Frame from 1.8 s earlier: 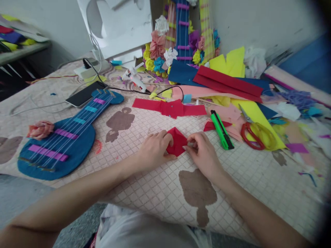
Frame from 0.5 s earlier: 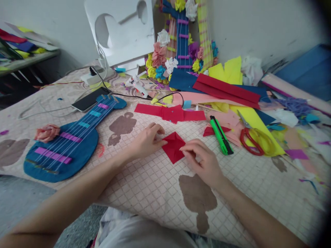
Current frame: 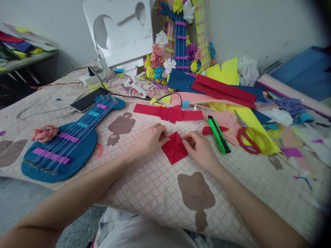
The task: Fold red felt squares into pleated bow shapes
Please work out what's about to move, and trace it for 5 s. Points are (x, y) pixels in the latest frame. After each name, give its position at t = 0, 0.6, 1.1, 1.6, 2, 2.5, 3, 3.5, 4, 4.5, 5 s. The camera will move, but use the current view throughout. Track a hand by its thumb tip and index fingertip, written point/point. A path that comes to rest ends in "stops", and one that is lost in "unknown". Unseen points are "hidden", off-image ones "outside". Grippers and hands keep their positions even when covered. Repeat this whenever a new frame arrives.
red felt square: (174, 148) (178, 144) stops
left hand: (167, 138)/(165, 138) (172, 144)/(172, 131) (173, 146)/(172, 132) (170, 150)/(170, 150) (169, 146)/(169, 150) (168, 147)/(169, 148) (168, 147)/(168, 148) (167, 146)/(174, 146) (166, 146)/(169, 143) (170, 146)/(170, 137) (175, 135)/(175, 130)
right hand: (185, 141)/(185, 141) (188, 140)/(192, 138) (190, 147)/(186, 146) (188, 152)/(186, 153) (187, 149)/(187, 151) (186, 148)/(187, 151) (185, 148)/(187, 151) (188, 149)/(184, 149) (188, 149)/(186, 148) (186, 149)/(186, 146) (191, 145)/(187, 144)

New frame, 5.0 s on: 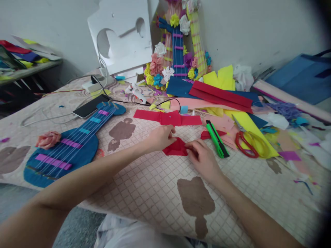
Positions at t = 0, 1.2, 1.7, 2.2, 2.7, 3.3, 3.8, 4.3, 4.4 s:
left hand: (174, 140)/(173, 135) (165, 147)/(167, 147) (167, 154)/(167, 153) (166, 154)/(165, 155) (165, 151)/(164, 153) (165, 150)/(164, 153) (164, 152)/(164, 154) (165, 150)/(170, 152) (166, 150)/(169, 152)
right hand: (190, 150)/(186, 149) (186, 154)/(182, 154) (183, 157)/(181, 157) (183, 157)/(183, 159) (182, 155)/(183, 158) (181, 155)/(183, 158) (181, 155)/(183, 159) (182, 155)/(176, 154) (182, 155)/(176, 154)

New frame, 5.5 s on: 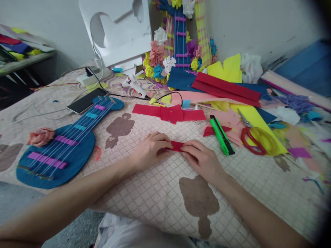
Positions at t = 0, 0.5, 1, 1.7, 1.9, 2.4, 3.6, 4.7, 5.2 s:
red felt square: (176, 146) (178, 145) (176, 144) (176, 145) (176, 144) (176, 144) (177, 140) stops
left hand: (170, 153)/(174, 149) (171, 143)/(169, 145) (168, 139)/(167, 142) (169, 139)/(166, 140) (168, 139)/(167, 139) (169, 138)/(168, 138) (174, 140)/(170, 142) (170, 138)/(170, 137) (178, 141)/(174, 142)
right hand: (186, 153)/(180, 151) (186, 146)/(186, 148) (186, 144)/(187, 146) (186, 143)/(186, 144) (186, 143)/(187, 144) (185, 143)/(187, 144) (183, 144)/(184, 145) (186, 140)/(188, 143) (187, 140)/(189, 144)

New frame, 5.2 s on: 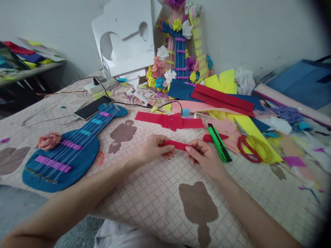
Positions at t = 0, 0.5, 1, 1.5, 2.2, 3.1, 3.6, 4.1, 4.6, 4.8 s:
red felt square: (178, 145) (180, 148) (181, 149) (180, 149) (184, 147) (206, 130) (212, 137) (216, 137) stops
green utility knife: (219, 143) (219, 143) (219, 143) (219, 143) (219, 143) (220, 146) (236, 139) (230, 139) (226, 140) (226, 140)
left hand: (178, 147)/(174, 148) (176, 145)/(174, 142) (179, 149)/(175, 150) (179, 149)/(176, 150) (171, 139)/(169, 141) (202, 129)/(198, 133) (208, 132)/(206, 136) (209, 133)/(209, 131) (213, 140)/(211, 137) (213, 142)/(212, 136)
right hand: (187, 147)/(188, 150) (185, 148)/(187, 152) (186, 147)/(184, 153) (185, 147)/(184, 146) (190, 147)/(190, 148) (218, 144)/(225, 139) (230, 140)/(237, 135) (229, 140)/(233, 134) (223, 141)/(227, 137) (224, 141)/(228, 137)

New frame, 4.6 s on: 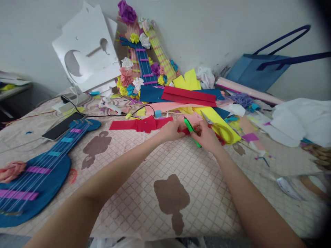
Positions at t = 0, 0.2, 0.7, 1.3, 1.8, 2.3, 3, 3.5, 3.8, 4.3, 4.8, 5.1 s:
red felt square: (185, 132) (185, 131) (184, 131) (185, 131) (189, 131) (188, 127) (160, 150) (154, 154) (154, 152) (156, 152) (155, 154) (153, 155)
folded red felt strip: hidden hidden hidden hidden (191, 130) (189, 126) (162, 148) (154, 153) (153, 151) (155, 150) (154, 152) (152, 154)
green utility knife: (192, 132) (192, 132) (193, 131) (194, 132) (202, 127) (199, 129) (191, 134) stops
left hand: (183, 134)/(182, 132) (183, 137)/(183, 131) (178, 135)/(180, 130) (186, 137)/(182, 126) (185, 133)/(181, 127) (183, 132)/(180, 129) (154, 151)/(155, 149) (149, 156)/(152, 151) (145, 154)/(150, 147) (150, 157)/(154, 139) (149, 157)/(155, 144) (152, 159)/(154, 144)
right hand: (191, 133)/(194, 129) (191, 133)/(195, 129) (192, 132)/(195, 128) (193, 132)/(195, 127) (201, 127)/(205, 123) (196, 126)/(199, 124) (162, 148)/(162, 139) (156, 156)/(156, 155) (160, 154)/(155, 148) (156, 157)/(152, 145) (159, 156)/(151, 148) (158, 159)/(148, 151)

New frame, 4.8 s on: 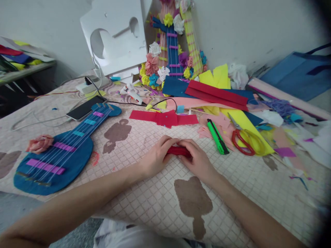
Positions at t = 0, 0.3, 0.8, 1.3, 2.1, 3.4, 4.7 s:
red felt square: (178, 151) (176, 152) (177, 152) (177, 153) (177, 152) (172, 148) (172, 144)
folded red felt strip: (178, 149) (176, 151) (177, 151) (178, 151) (178, 150) (172, 148) (173, 144)
left hand: (171, 153)/(180, 141) (174, 156)/(178, 140) (171, 154)/(179, 143) (171, 155)/(177, 151) (170, 153)/(175, 150) (167, 147)/(171, 145) (161, 113)/(169, 116)
right hand: (181, 154)/(175, 144) (181, 157)/(171, 147) (180, 155)/(175, 144) (181, 156)/(182, 146) (180, 155)/(178, 142) (183, 152)/(175, 148) (173, 146)/(174, 151)

